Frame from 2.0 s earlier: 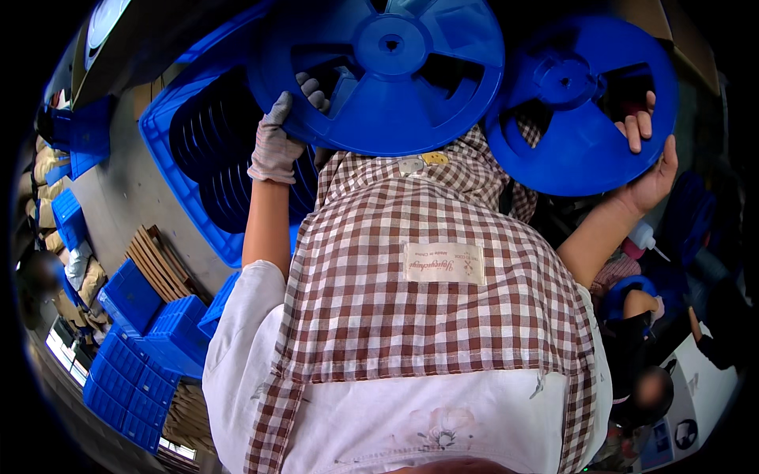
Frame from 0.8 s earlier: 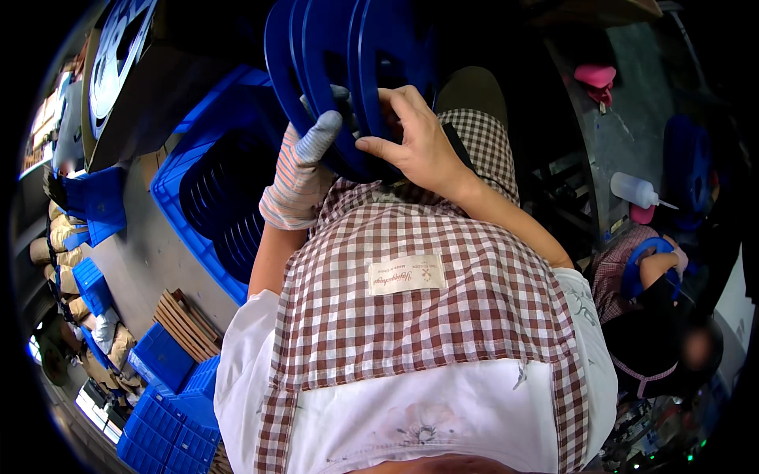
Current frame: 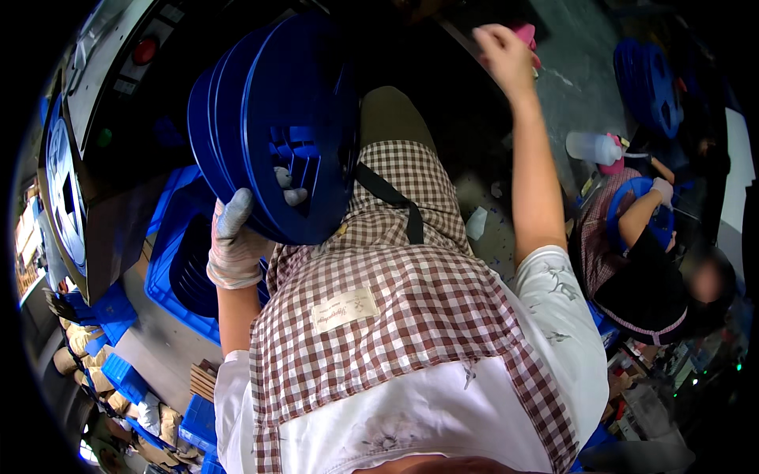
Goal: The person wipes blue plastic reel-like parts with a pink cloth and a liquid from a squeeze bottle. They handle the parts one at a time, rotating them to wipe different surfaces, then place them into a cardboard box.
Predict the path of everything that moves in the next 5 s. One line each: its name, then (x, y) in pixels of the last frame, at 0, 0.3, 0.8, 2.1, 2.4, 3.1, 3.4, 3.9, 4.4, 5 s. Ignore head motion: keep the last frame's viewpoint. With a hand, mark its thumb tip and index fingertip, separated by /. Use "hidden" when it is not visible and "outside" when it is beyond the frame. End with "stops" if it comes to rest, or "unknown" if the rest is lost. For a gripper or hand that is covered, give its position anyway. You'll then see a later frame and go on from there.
stack of blue plastic reels: (270, 128) (269, 130) (252, 148) (280, 124) (265, 132) (268, 141) (268, 148) (266, 143) stops
blue plastic reel: (306, 118) (302, 117) (278, 128) (317, 135) (305, 130) (301, 145) (300, 152) (298, 139) (300, 137) (304, 132)
pink cloth: (525, 45) (513, 43) (469, 20) stops
small knife with taped handle: hidden hidden (541, 65) (265, 123) (230, 97) (215, 122) (224, 150) (214, 109) (221, 114) (218, 105)
left hand: (242, 190)/(274, 163) (231, 191)/(263, 161) (223, 187)/(256, 156) (268, 148)/(291, 111) (235, 168)/(271, 133) (225, 169)/(265, 142) (228, 172)/(264, 139) (232, 172)/(265, 137) stops
right hand: (481, 38)/(483, 38) (517, 58)/(523, 50) (534, 72)/(542, 69) (283, 105)/(291, 91) (244, 85)/(252, 69) (232, 110)/(238, 99) (239, 119)/(243, 109) (233, 88)/(239, 81) (237, 94)/(247, 84) (234, 94)/(248, 80)

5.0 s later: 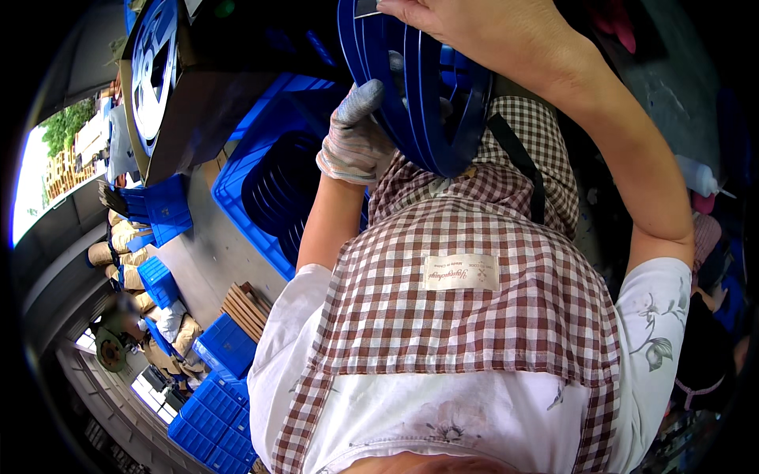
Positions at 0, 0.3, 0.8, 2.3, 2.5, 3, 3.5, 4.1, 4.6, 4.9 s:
stack of blue plastic reels: (413, 69) (410, 70) (404, 75) (383, 78) (380, 82) (378, 88) (384, 87) (385, 84) (390, 84) (392, 84)
blue plastic reel: (454, 71) (451, 72) (451, 70) (419, 61) (415, 66) (409, 70) (417, 69) (417, 66) (423, 66) (424, 67)
small knife with taped handle: (375, 6) (373, 26) (341, 9) (369, 109) (353, 63) (324, 60) (327, 53) (321, 51) (329, 57) (330, 51)
left hand: (370, 83)/(407, 63) (367, 84)/(403, 61) (358, 83)/(388, 61) (317, 121)/(351, 108) (323, 118)/(361, 101) (338, 117)/(372, 95) (343, 111)/(378, 91) (345, 112)/(374, 89) (348, 108)/(372, 84) (352, 106)/(372, 81)
right hand: outside (391, 21)/(410, 12) outside (364, 123)/(394, 109) (351, 69)/(381, 54) (332, 52)/(359, 40) (340, 46)/(362, 28) (329, 42)/(363, 28) (342, 51)/(365, 37) (344, 46)/(365, 30)

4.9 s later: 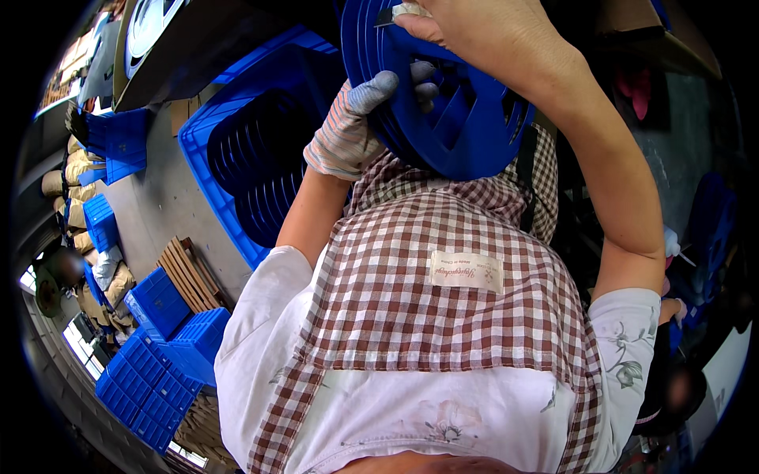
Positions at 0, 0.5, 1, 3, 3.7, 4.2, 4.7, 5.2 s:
blue plastic reel: (472, 65) (474, 65) (470, 65) (444, 82) (439, 74) (440, 69) stops
pink cloth: (634, 91) (634, 91) (634, 91) (628, 94) (639, 85) (669, 166) stops
small knife with taped handle: (406, 12) (403, 14) (415, 44) (649, 156) stops
translucent squeeze bottle: (670, 242) (670, 242) (670, 242) (670, 242) (670, 242) (670, 242) (666, 257) (661, 211)
left hand: (388, 76)/(409, 58) (391, 75)/(414, 59) (387, 75)/(414, 61) (336, 110)/(342, 94) (336, 105)/(338, 93) (337, 93)/(341, 81) (334, 90)/(346, 77) (337, 89)/(347, 77)
right hand: (414, 14)/(439, 8) (415, 16)/(440, 13) (423, 35)/(451, 32) (621, 83)/(638, 91) (606, 83)/(629, 73) (658, 179)/(652, 176) (642, 232)/(649, 261) (625, 178)/(628, 180)

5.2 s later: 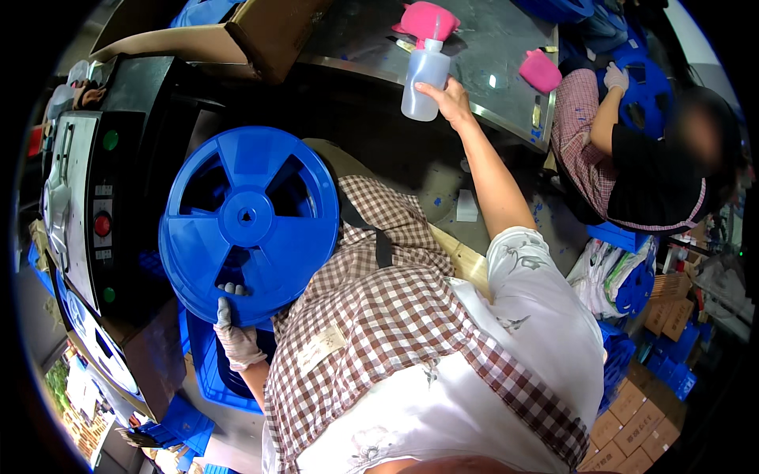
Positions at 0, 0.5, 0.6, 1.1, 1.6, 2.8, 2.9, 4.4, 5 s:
stack of blue plastic reels: (245, 220) (245, 220) (246, 220) (245, 221) (244, 221) (246, 222) (245, 218) (248, 204) (249, 198)
blue plastic reel: (247, 216) (247, 217) (248, 215) (247, 216) (245, 217) (251, 210) (252, 205) (258, 188) (261, 176)
pink cloth: (428, 21) (428, 21) (428, 21) (428, 21) (428, 21) (425, 7) (367, 19) (251, 223) (302, 257)
translucent squeeze bottle: (426, 83) (424, 76) (431, 81) (405, 74) (467, 69) (459, 83) stops
left hand: (221, 302)/(221, 286) (223, 302)/(223, 287) (223, 302)/(222, 287) (223, 303)/(223, 288) (221, 306)/(221, 290) (233, 296)/(232, 279) (232, 294)/(230, 275) (250, 274)/(244, 258) (246, 264)/(242, 252)
right hand: (417, 87)/(430, 77) (416, 75)/(427, 74) (424, 81)/(436, 80) (399, 74)/(408, 70) (461, 70)/(472, 67) (431, 20)/(441, 8) (378, 44)/(391, 24) (258, 217)/(236, 213) (302, 246)/(287, 241)

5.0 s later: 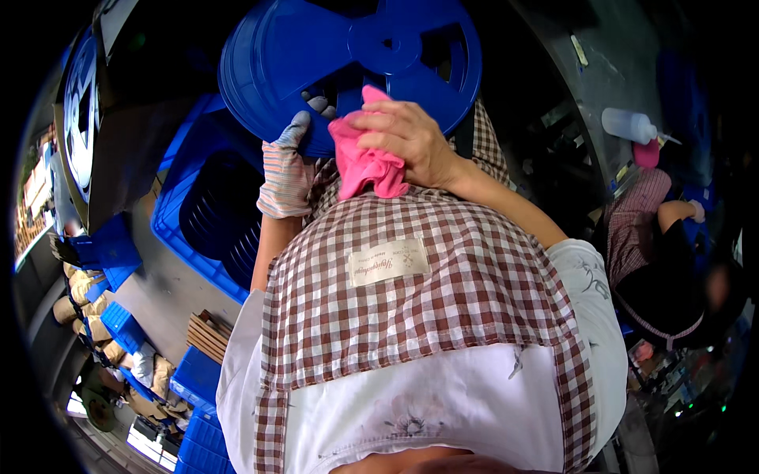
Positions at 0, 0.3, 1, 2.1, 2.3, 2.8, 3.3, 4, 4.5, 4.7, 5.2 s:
stack of blue plastic reels: (356, 55) (356, 53) (348, 56) (349, 68) (337, 70) (346, 67) (348, 65) (344, 68) (336, 81) (329, 89) (325, 67)
blue plastic reel: (387, 44) (381, 46) (375, 45) (389, 56) (388, 48) (631, 99) (622, 118) (630, 90) (356, 16) (296, 10) (67, 99)
blue plastic reel: hidden hidden hidden hidden hidden (363, 58) (361, 56) (361, 61) (351, 83) (345, 89) (338, 49)
pink cloth: (368, 148) (408, 91) (337, 84) (516, 73) (538, 82) (548, 73) (523, 63) (532, 51) (502, 11) outside hidden
left hand: (301, 117)/(303, 102) (290, 109)/(297, 94) (283, 113)/(297, 100) (293, 126)/(306, 110) (285, 131)/(306, 117) (283, 127)/(296, 111) (283, 126)/(293, 109) (286, 129)/(296, 115) (296, 125)/(306, 107) (306, 122)/(316, 110) (305, 121)/(315, 101)
right hand: (382, 139)/(374, 122) (422, 98)/(425, 76) (351, 81)/(343, 53) (511, 68)/(496, 61) (537, 67)/(522, 54) (566, 62)/(529, 51) (534, 38)/(499, 25) (525, 26)/(493, 13) outside outside unknown

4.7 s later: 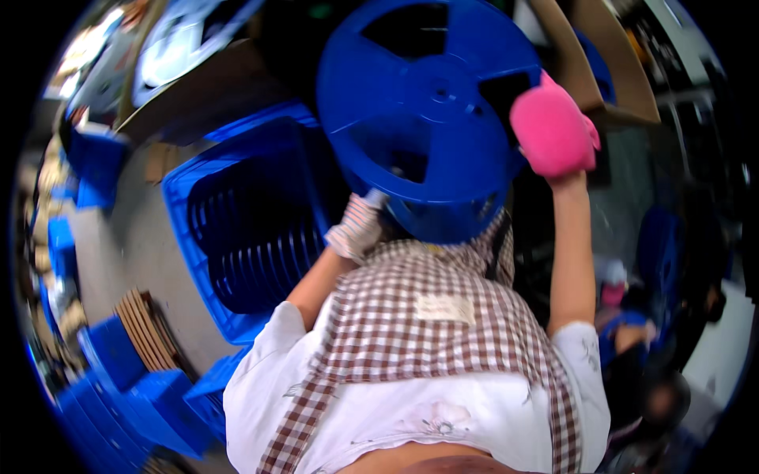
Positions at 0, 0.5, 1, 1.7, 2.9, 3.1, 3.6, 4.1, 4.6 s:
stack of blue plastic reels: (421, 166) (434, 149) (434, 155) (440, 163) (439, 156) (442, 153) (439, 155) (440, 159) (428, 154)
blue plastic reel: (440, 92) outside (206, 20) stops
blue plastic reel: (433, 172) (451, 142) (456, 152) (461, 162) (458, 158) (459, 151) (453, 151) (463, 158) (466, 176)
pink cloth: (553, 128) outside (496, 58) (481, 121) (472, 188) (467, 183) (521, 182) (467, 209) (524, 202)
left hand: (393, 181)/(398, 175) (399, 181)/(405, 168) (390, 184)/(395, 169) (388, 190)/(390, 174) (385, 187)/(385, 173) (388, 182)/(388, 169) (382, 178)/(381, 168) (391, 181)/(391, 168) (384, 177)/(391, 170)
right hand: (535, 139)/(543, 107) outside (511, 48)/(483, 31) (468, 109)/(475, 96) (479, 188)/(481, 178) (475, 185)/(479, 173) (523, 181)/(532, 177) (467, 201)/(469, 185) (521, 197)/(508, 193)

